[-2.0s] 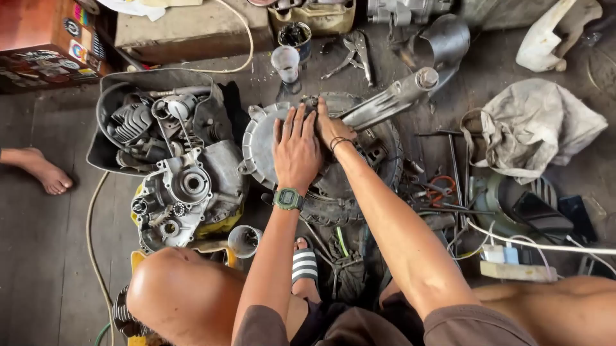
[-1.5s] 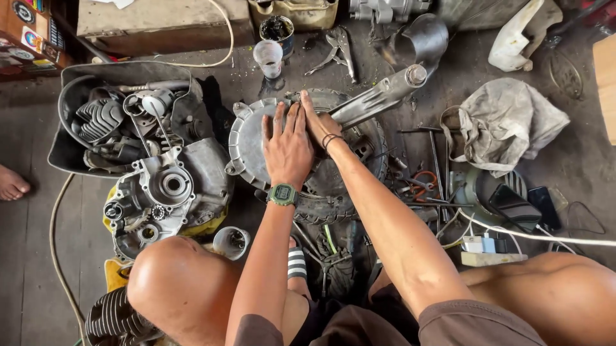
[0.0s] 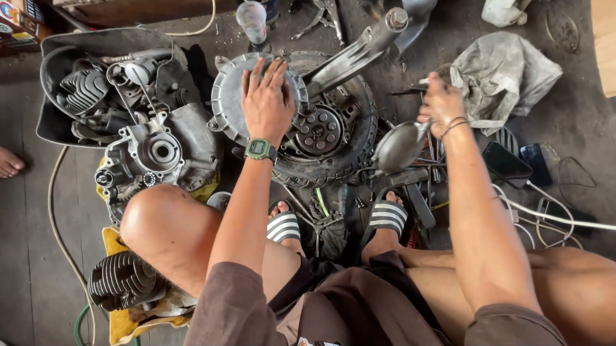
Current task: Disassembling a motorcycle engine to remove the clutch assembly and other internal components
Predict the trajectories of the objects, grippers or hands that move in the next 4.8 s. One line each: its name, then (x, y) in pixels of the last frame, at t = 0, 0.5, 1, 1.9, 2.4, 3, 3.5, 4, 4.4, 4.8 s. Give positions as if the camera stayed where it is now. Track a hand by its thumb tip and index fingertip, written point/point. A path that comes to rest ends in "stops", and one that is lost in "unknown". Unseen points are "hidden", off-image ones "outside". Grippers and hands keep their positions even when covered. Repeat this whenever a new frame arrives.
round metal clutch cover with lever: (399, 147) (427, 156) (439, 165) (476, 166) (479, 167) (481, 163) (490, 163) (491, 199) (465, 196) (428, 198)
small brass clutch plunger: hidden hidden hidden (360, 148) (472, 203) (468, 205) (478, 209) hidden hidden hidden
left hand: (286, 82)/(284, 62) (306, 122)/(312, 111) (307, 147)/(316, 136) (355, 156)/(360, 141) (467, 212)/(471, 199) (463, 208)/(472, 200) (474, 211)/(483, 203) (399, 147)/(394, 143) (400, 166)/(403, 161) (398, 172)/(407, 175)
right hand: (431, 71)/(432, 93) (470, 93)/(464, 117) (514, 106)/(503, 135) (571, 93)/(547, 130) (554, 92)/(535, 127) (551, 83)/(526, 121) (566, 88)/(538, 126) outside/(574, 167) (607, 189)/(567, 213) (543, 238)/(526, 243)

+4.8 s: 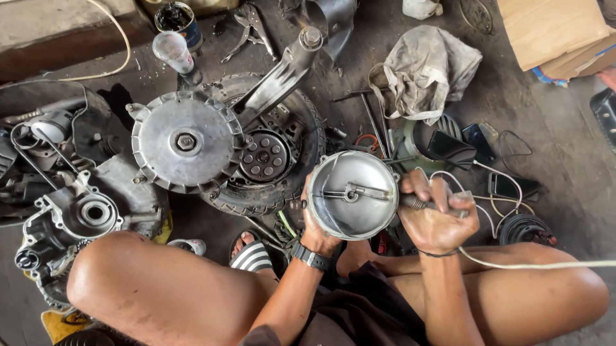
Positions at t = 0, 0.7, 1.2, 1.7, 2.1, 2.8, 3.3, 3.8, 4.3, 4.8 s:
round metal clutch cover with lever: (352, 194) (355, 215) (355, 231) (362, 246) (366, 256) (369, 257) (369, 261) (366, 265) stops
left hand: (328, 174)/(341, 174) (309, 196)/(342, 194) (318, 211)/(336, 215) (338, 216)/(350, 229) (346, 220)/(358, 235) (344, 264)/(346, 226) (349, 242)/(346, 232) (345, 243)/(343, 241) (353, 244)/(347, 240) (344, 248)/(342, 243)
right hand: (458, 202)/(447, 210) (378, 189)/(378, 179) (381, 209)/(375, 193) (386, 221)/(379, 211) (384, 228)/(389, 229) (383, 233)/(372, 213) (386, 238)/(381, 230) (384, 241)/(387, 239) (389, 240)/(388, 244) (399, 245)/(382, 242)

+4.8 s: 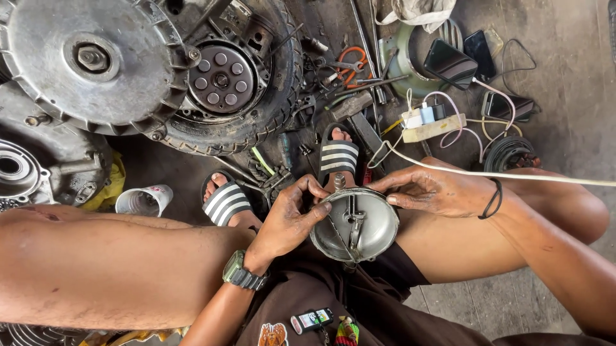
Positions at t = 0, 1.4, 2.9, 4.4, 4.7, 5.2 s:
round metal clutch cover with lever: (354, 225) (382, 228) (379, 224) (350, 210) (346, 211) (345, 207)
left hand: (331, 206)/(328, 200) (357, 213)/(342, 183) (347, 253)/(337, 249) (306, 195)/(319, 202) (302, 197)/(316, 211) (331, 212)/(331, 227)
right hand: (393, 199)/(373, 195) (358, 202)/(366, 189) (359, 205)/(375, 183) (387, 201)/(372, 176) (383, 215)/(371, 180) (382, 206)/(370, 185)

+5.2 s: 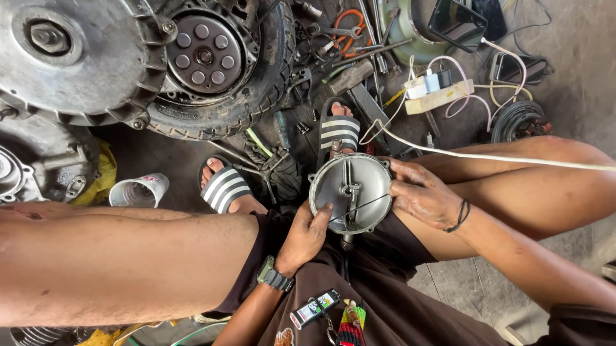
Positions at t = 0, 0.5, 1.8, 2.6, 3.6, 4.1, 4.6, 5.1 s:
round metal clutch cover with lever: (351, 193) (355, 191) (333, 197) (324, 222) (326, 234) (328, 238) (332, 241) (339, 251)
left hand: (336, 200)/(337, 216) (346, 213)/(343, 211) (305, 180)/(291, 153) (298, 212)/(313, 182) (302, 216)/(316, 199) (304, 216)/(316, 202) (312, 229)/(315, 205) (325, 238)/(331, 214)
right hand: (391, 190)/(377, 168) (353, 185)/(375, 152) (348, 233)/(361, 175) (363, 239)/(349, 196) (362, 230)/(357, 207) (364, 221)/(357, 199) (366, 223)/(355, 207) (360, 221)/(350, 217)

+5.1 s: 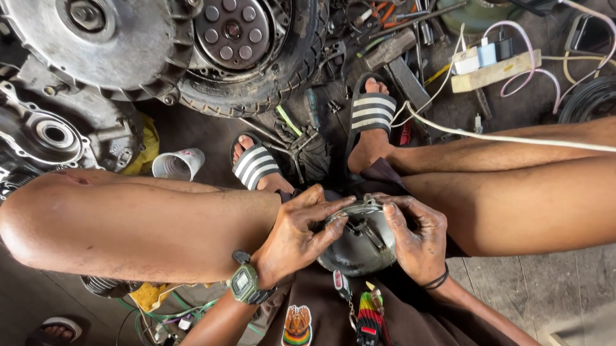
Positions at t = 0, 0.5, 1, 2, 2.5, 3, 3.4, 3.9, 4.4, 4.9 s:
round metal clutch cover with lever: (358, 237) (360, 238) (360, 236) (325, 11) outside outside (308, 126) (313, 177) (326, 175) (296, 172)
left hand: (344, 223)/(353, 199) (347, 216)/(361, 198) (344, 203)/(364, 198) (237, 132)/(244, 111) (260, 130)/(263, 100) (253, 69)/(261, 51) (252, 119)/(299, 109) (239, 145)/(306, 125) (262, 160)/(305, 146) (231, 165)/(287, 118)
right hand: (384, 209)/(374, 203) (379, 199)/(381, 210) (389, 196)/(388, 213) outside outside outside (332, 57)/(316, 70) (313, 108)/(298, 107) (321, 121)/(298, 139) (314, 104)/(311, 87)

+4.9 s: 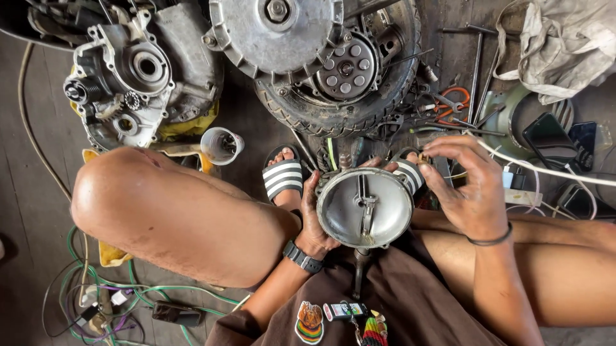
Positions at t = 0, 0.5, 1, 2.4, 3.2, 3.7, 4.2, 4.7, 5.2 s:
round metal clutch cover with lever: (365, 208) (365, 197) (372, 196) (370, 195) (369, 195) (365, 196) (361, 193) stops
small brass clutch plunger: (424, 158) (371, 194) (367, 192) (356, 196) (355, 197) (352, 198) (348, 195) (354, 192) (355, 192)
left hand: (315, 172)/(379, 160) (321, 171)/(358, 171) (332, 173)/(361, 173) (318, 172)/(353, 167) (317, 170)/(350, 170) (314, 171)/(352, 166) (307, 169)/(346, 164) (307, 174)/(346, 165) (308, 175)/(347, 167)
right hand: (420, 169)/(428, 156) (380, 204)/(378, 190) (376, 200)/(372, 192) (366, 201)/(364, 198) (364, 199)/(364, 198) (361, 203)/(359, 199) (356, 205)/(352, 198) (362, 218)/(356, 206) (370, 226)/(353, 208)

